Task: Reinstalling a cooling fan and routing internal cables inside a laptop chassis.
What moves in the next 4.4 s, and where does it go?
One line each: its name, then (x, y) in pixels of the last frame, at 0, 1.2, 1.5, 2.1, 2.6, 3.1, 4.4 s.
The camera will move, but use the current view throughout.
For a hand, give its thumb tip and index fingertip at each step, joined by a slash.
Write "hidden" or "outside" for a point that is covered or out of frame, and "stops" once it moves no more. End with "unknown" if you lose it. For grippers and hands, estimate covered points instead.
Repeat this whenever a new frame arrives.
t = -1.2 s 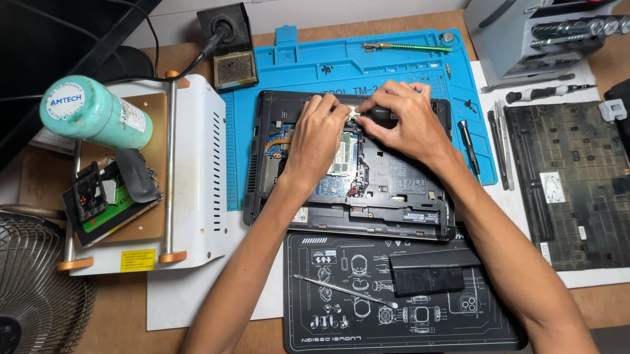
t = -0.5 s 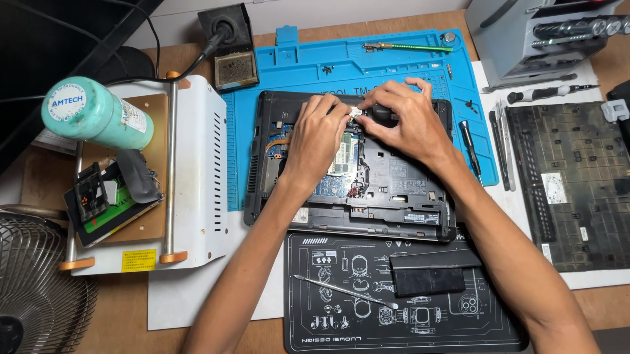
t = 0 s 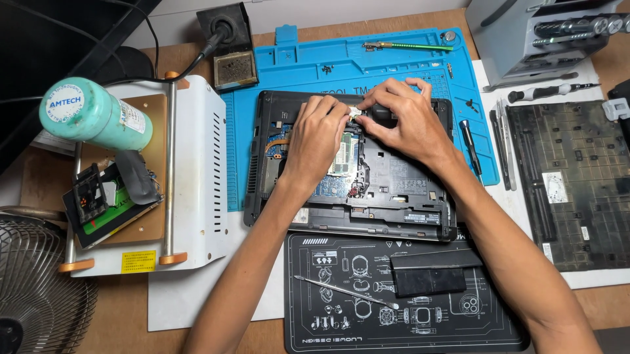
long black screwdriver with blue cap: (476, 168) (476, 168) (476, 168) (476, 168) (476, 168) (476, 168) (521, 27)
left hand: (346, 116)/(348, 115) (345, 115)/(347, 117) (341, 118)/(349, 119) (327, 126)/(350, 112) (316, 131)/(348, 112) (320, 130)/(351, 110) (336, 129)/(366, 102)
right hand: (360, 120)/(362, 110) (355, 117)/(360, 111) (392, 92)/(378, 91) (391, 89)/(379, 92) (326, 293)/(333, 263) (327, 289)/(331, 272) outside

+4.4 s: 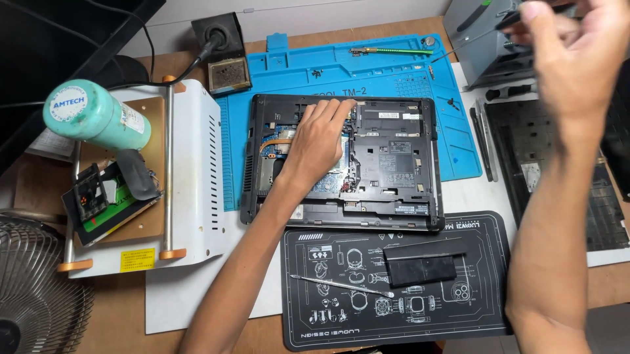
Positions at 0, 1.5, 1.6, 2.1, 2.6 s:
long black screwdriver with blue cap: (489, 30) (413, 60) (412, 61) stops
left hand: (326, 129)/(353, 103) (352, 120)/(344, 116) stops
right hand: (531, 1)/outside (422, 43)/(436, 32) (421, 44)/(435, 34) (415, 48)/(429, 39) (415, 48)/(428, 38)

